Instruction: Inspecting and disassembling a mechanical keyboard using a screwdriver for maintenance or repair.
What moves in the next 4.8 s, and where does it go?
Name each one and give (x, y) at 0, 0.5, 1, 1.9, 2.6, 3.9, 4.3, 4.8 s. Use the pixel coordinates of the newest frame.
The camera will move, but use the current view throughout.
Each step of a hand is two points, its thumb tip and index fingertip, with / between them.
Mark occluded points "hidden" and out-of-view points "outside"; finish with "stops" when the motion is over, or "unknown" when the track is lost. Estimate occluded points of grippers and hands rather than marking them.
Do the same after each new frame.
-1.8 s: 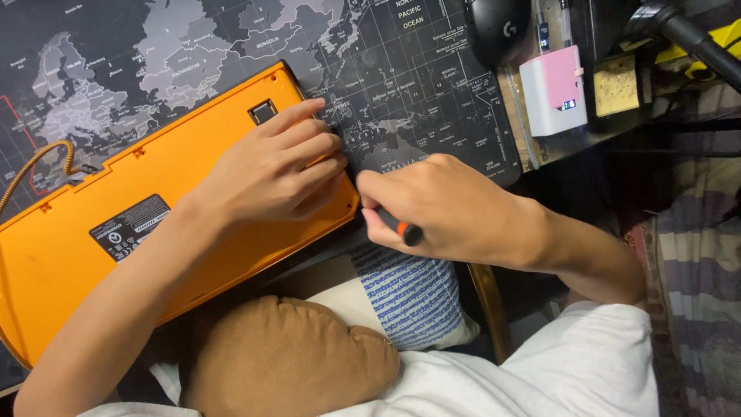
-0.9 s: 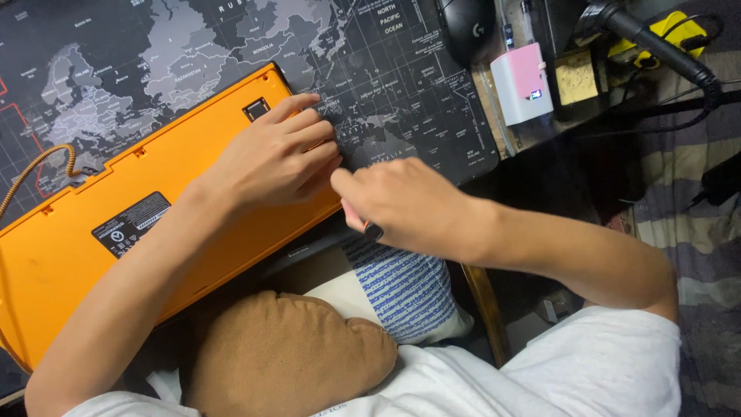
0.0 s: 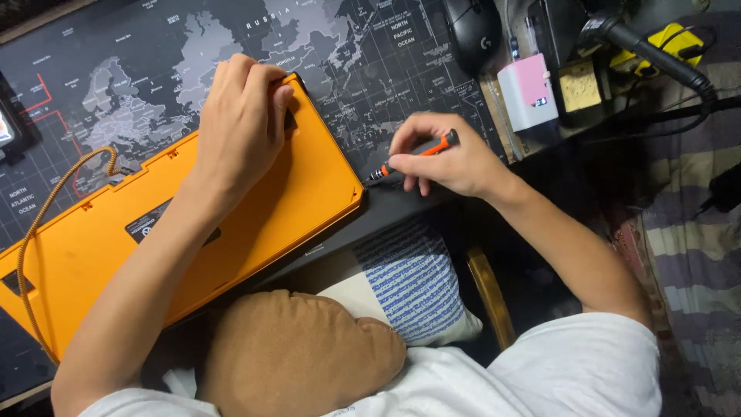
orange mechanical keyboard: (176, 220) (174, 226) (172, 223) (170, 222) (174, 217) (152, 237) (159, 232) (160, 232)
black and orange screwdriver: (411, 159) (404, 164) (408, 183) hidden hidden (394, 185) (400, 181) (387, 199)
left hand: (284, 84)/(276, 85) (277, 80)/(272, 87) (337, 168)/(334, 164) (343, 181)/(347, 166) (345, 183)/(348, 165) (285, 104)/(282, 75) (259, 98)/(263, 95) (240, 96)/(257, 92)
right hand: (388, 163)/(400, 160) (393, 168)/(406, 154) (404, 184)/(388, 176) (381, 187)/(383, 192) (385, 191)/(378, 191) (380, 184)/(379, 186) (382, 185)/(381, 182) (380, 198)/(366, 190)

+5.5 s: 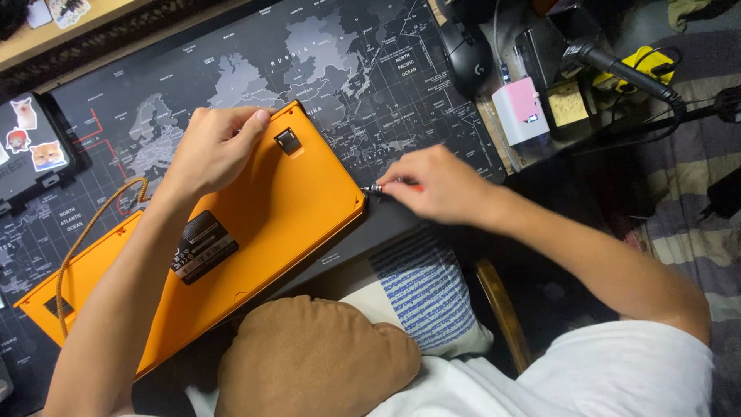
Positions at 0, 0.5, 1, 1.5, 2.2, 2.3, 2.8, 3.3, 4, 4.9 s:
orange mechanical keyboard: (197, 240) (198, 236) (207, 241) (204, 237) (191, 251) (186, 252) (181, 264) (190, 259) (192, 243) (191, 244)
black and orange screwdriver: (408, 188) (402, 187) (407, 190) (412, 193) (403, 200) (400, 199) (401, 200) (389, 183) (386, 181) (380, 174)
left hand: (260, 116)/(270, 133) (263, 121)/(280, 111) (325, 166)/(332, 139) (351, 192)/(348, 177) (373, 195)/(357, 191) (378, 195)/(355, 191) (377, 190)/(344, 194) (273, 150)/(258, 128) (266, 135)/(267, 128) (280, 135)/(264, 144)
right hand: (384, 187)/(382, 187) (389, 183)/(378, 179) (391, 187)/(378, 180) (397, 190)/(384, 184) (386, 198)/(379, 193) (385, 200)/(378, 193) (386, 203)/(380, 196) (375, 187)/(366, 176) (370, 173)/(359, 178) (365, 159)/(355, 171)

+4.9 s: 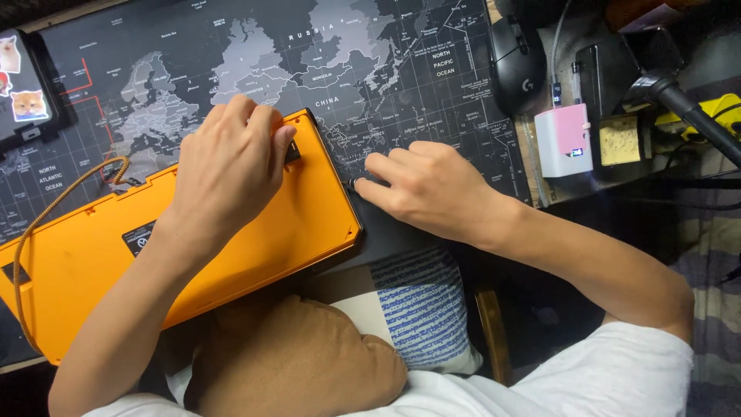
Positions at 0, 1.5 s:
orange mechanical keyboard: (169, 237) (172, 286)
left hand: (286, 128)/(268, 134) (339, 178)/(328, 170)
right hand: (377, 173)/(365, 182) (364, 192)/(354, 190)

